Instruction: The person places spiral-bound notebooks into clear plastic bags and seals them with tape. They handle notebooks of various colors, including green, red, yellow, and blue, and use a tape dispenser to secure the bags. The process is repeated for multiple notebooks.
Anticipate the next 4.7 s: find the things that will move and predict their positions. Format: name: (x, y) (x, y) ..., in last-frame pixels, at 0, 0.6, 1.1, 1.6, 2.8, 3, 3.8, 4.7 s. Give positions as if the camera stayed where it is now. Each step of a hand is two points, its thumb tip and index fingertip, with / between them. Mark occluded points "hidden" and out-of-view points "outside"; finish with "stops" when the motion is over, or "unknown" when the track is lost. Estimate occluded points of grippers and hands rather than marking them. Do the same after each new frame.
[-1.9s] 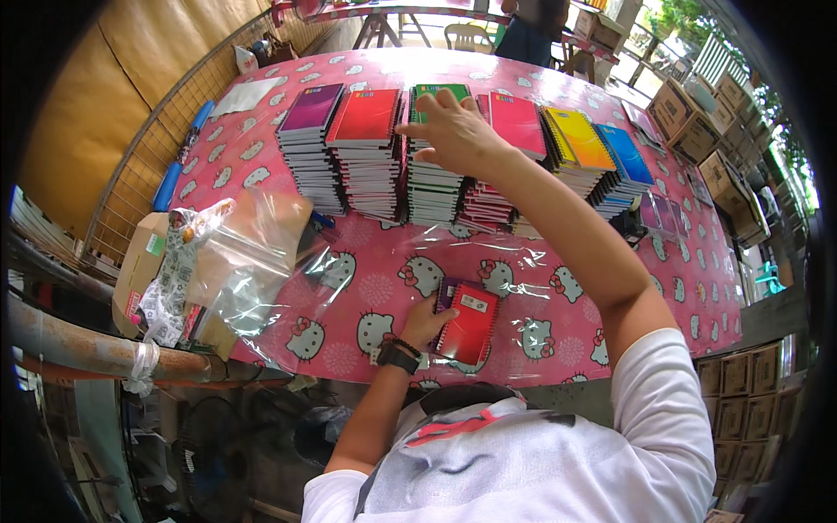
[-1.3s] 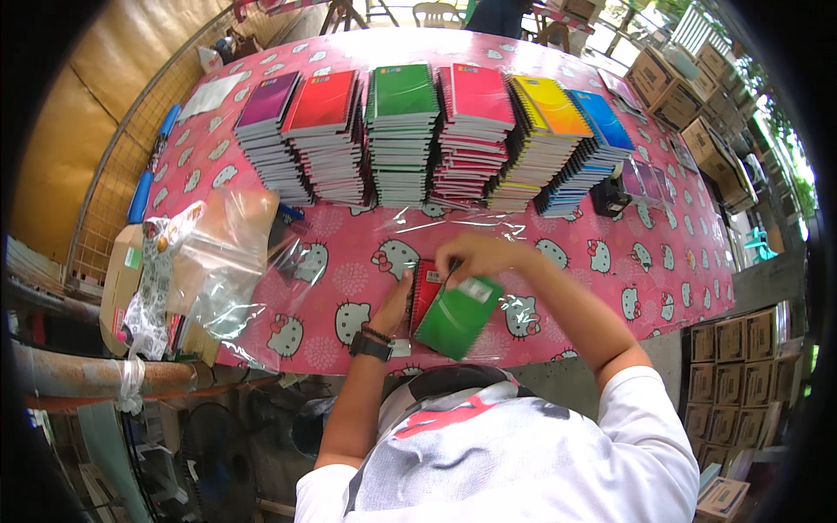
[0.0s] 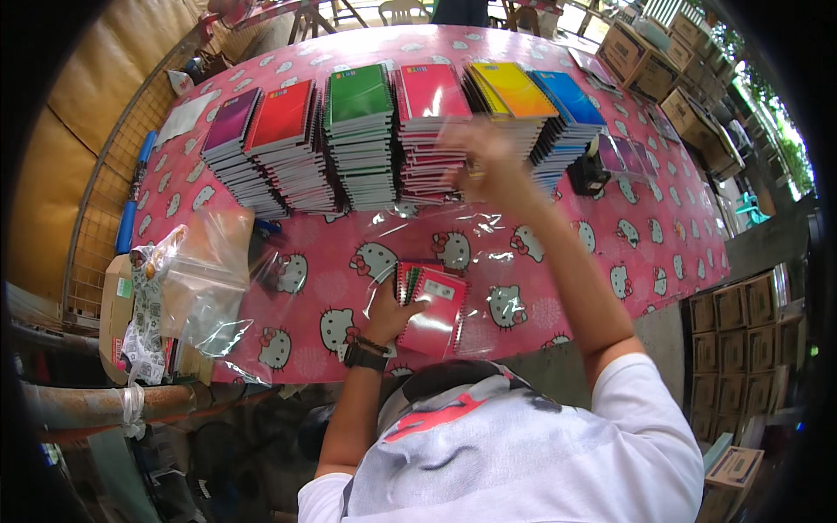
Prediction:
stack of spiral notebooks: (429, 309) (441, 304) (427, 308) (433, 314) (500, 282) (498, 293) (475, 271) (479, 265)
pink spiral notebook: (433, 312) (426, 289) (412, 299) hidden hidden hidden hidden hidden
yellow spiral notebook: (511, 89) (451, 312) (436, 312) (441, 331) hidden hidden hidden hidden
blue spiral notebook: (566, 98) (566, 98) (607, 118) (440, 304) hidden hidden (488, 267) (490, 260)
clear plastic wrapper: (445, 277) (445, 277) (445, 277) (479, 286) (513, 271) (513, 271) (492, 273) (487, 273)
left hand: (426, 303)/(411, 273) (432, 297)/(410, 265) (429, 305)/(395, 269) (433, 311)/(407, 285) (497, 310)/(479, 261) (494, 314)/(478, 270) (467, 262)/(445, 256) (481, 275)/(458, 255)
right hand: (459, 185)/(454, 158) (457, 276)/(449, 259) (620, 153)/(626, 143) (494, 305)/(488, 281) (501, 311)/(507, 258) (503, 315)/(505, 266) (545, 268)/(544, 256) (492, 288)/(503, 256)

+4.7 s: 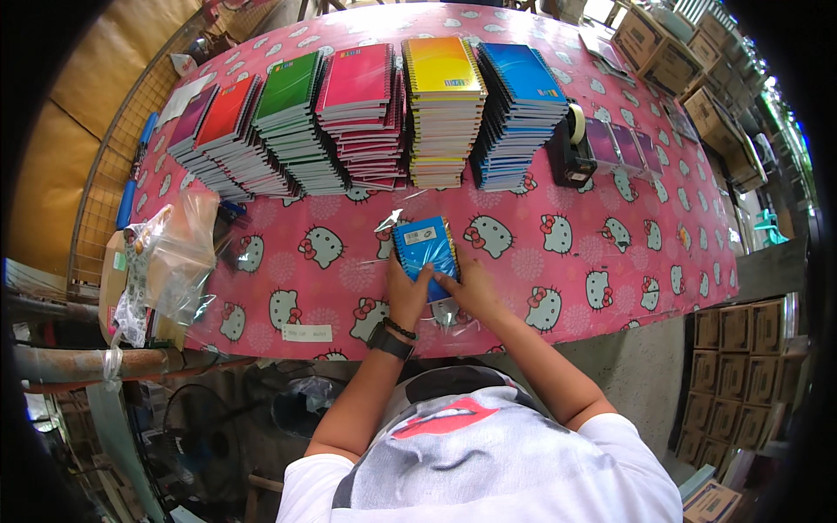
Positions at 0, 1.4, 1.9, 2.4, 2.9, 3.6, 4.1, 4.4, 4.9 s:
stack of spiral notebooks: (426, 255) (432, 262) (432, 263) (432, 259) (437, 266) (438, 269) (431, 263) (436, 266) (438, 265)
blue spiral notebook: (425, 251) (431, 260) (430, 262) (431, 255) (437, 266) (438, 269) (431, 263) (436, 266) (438, 265)
left hand: (428, 265)/(407, 242) (407, 257)/(413, 246) (362, 269)/(352, 258) (437, 298)/(444, 274) (399, 274)/(398, 247) (428, 280)/(427, 242) stops
right hand: (436, 281)/(455, 246) (445, 264)/(452, 229) (447, 261)/(453, 224) (416, 256)/(433, 255) (429, 252)/(438, 256) (430, 293)/(438, 233) (432, 300)/(453, 234) (594, 162)/(618, 157) (575, 187)/(579, 186)

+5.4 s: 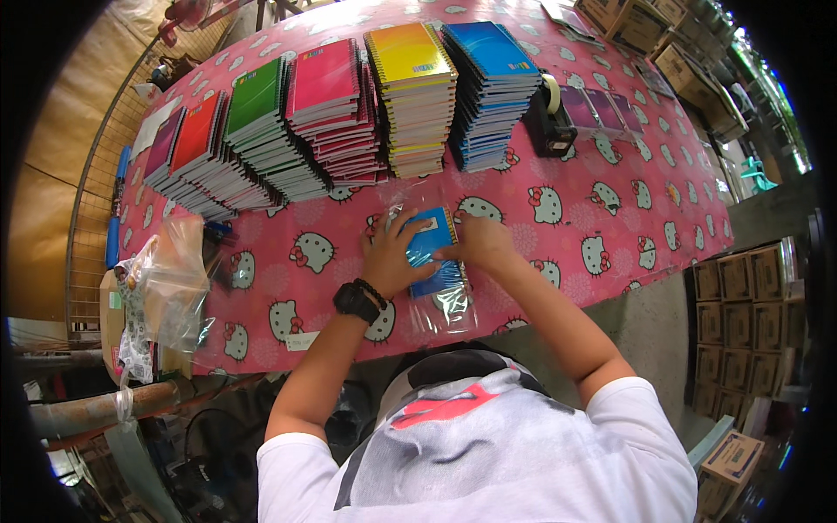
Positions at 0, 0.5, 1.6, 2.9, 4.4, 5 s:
left hand: (433, 272)/(421, 222) (406, 295)/(394, 250) (409, 257)/(406, 233) (393, 312)/(430, 271) (405, 320)/(438, 274) (423, 301)/(417, 249)
right hand: (442, 256)/(465, 232) (473, 282)/(465, 232) (453, 249)/(449, 233) (470, 323)/(431, 290) (432, 244)/(444, 244) (437, 298)/(437, 283)

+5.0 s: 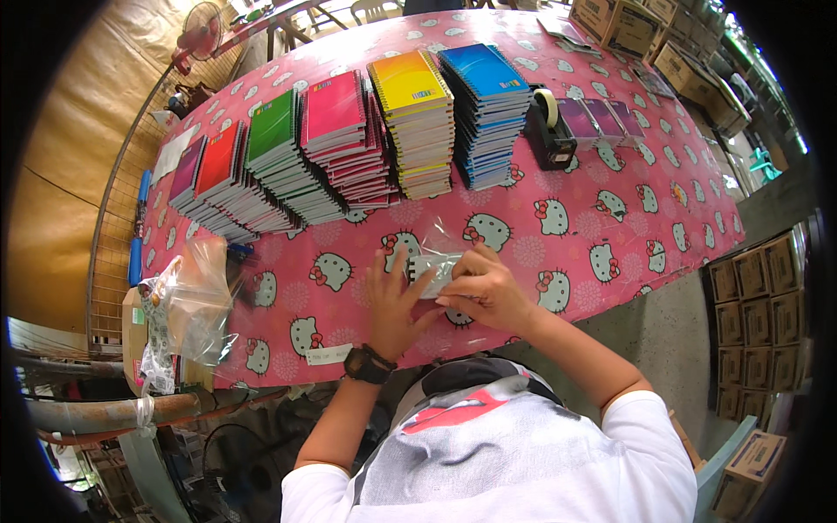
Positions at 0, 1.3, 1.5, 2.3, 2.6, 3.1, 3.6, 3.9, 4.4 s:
stack of spiral notebooks: (435, 276) (442, 273) (441, 276) (438, 280) (440, 281) (448, 277) (486, 262) (499, 261) (493, 256)
clear plastic wrapper: (435, 268) (442, 273) (441, 276) (438, 280) (440, 281) (448, 277) (486, 262) (499, 258) (493, 252)
left hand: (436, 313)/(428, 263) (434, 285)/(393, 255) (471, 308)/(450, 270) (466, 317)/(449, 271) (467, 321)/(451, 270) (450, 327)/(403, 272) (469, 293)/(425, 221) (497, 285)/(465, 220) (499, 287)/(457, 231)
right hand: (447, 308)/(446, 293) (439, 265)/(446, 259) (439, 252)/(442, 251) (565, 169)/(563, 176) (447, 255)/(453, 249) (471, 233)/(480, 240) (508, 297)/(499, 260) (509, 256)/(498, 221) (507, 288)/(499, 227)

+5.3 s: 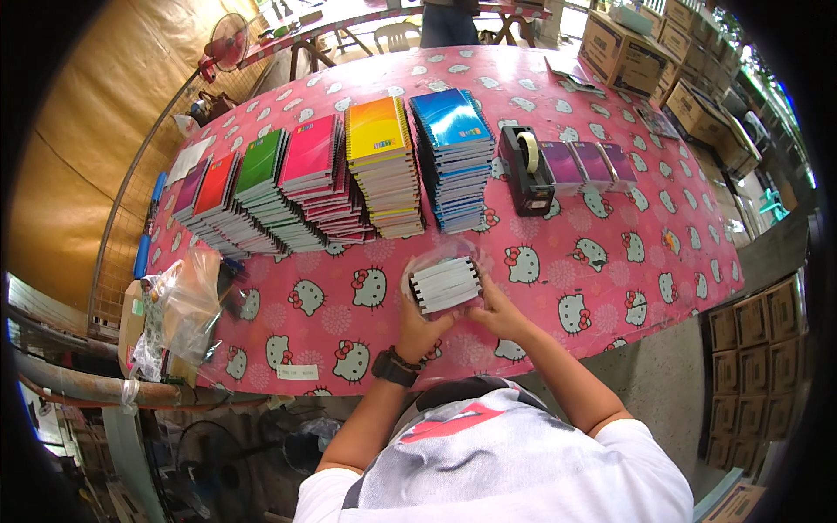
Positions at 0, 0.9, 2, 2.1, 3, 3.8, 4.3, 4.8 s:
clear plastic wrapper: (445, 278) (444, 288) (443, 294) (446, 292) (446, 289) (460, 286) (442, 292) (436, 286)
left hand: (460, 316)/(417, 261) (424, 348)/(435, 301) (446, 355)/(453, 304) (446, 355)/(453, 302) (437, 348)/(449, 300) (431, 325)/(411, 279) (420, 270)/(419, 256) (421, 282)/(412, 254)
right hand: (465, 313)/(471, 262) (492, 326)/(450, 312) (465, 301)/(449, 294) (457, 263)/(450, 271) (499, 224)/(503, 234) (473, 308)/(475, 287) (463, 304)/(467, 274) (450, 291)/(450, 275)

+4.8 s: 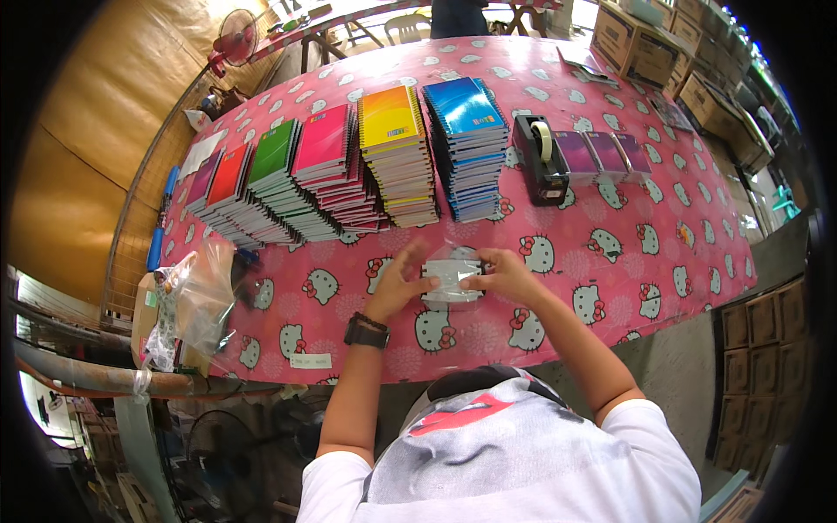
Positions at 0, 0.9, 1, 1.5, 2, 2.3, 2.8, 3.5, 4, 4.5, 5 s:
stack of spiral notebooks: (451, 278) (448, 285) (448, 285) (454, 290) (457, 286) (454, 288) (455, 285) (457, 286) (462, 277) (624, 201) (637, 149)
clear plastic wrapper: (451, 275) (448, 285) (448, 285) (454, 290) (457, 286) (454, 288) (455, 285) (457, 286) (462, 277) (624, 201) (637, 149)
left hand: (436, 270)/(427, 242) (449, 294)/(447, 279) (448, 293)/(446, 277) (475, 323)/(466, 288) (471, 325)/(464, 290) (468, 326)/(462, 290) (474, 330)/(465, 288) (478, 330)/(472, 275) (467, 303)/(448, 258) (527, 266)/(512, 241) (428, 316)/(422, 304)
right hand: (465, 280)/(465, 264) (461, 288)/(457, 271) (460, 285)/(456, 267) (464, 263)/(461, 253) (563, 162)/(566, 169) (565, 185)/(563, 191) (456, 273)/(475, 255) (461, 273)/(473, 263) (506, 294)/(503, 268) (615, 217)/(638, 192) (621, 146)/(637, 133)

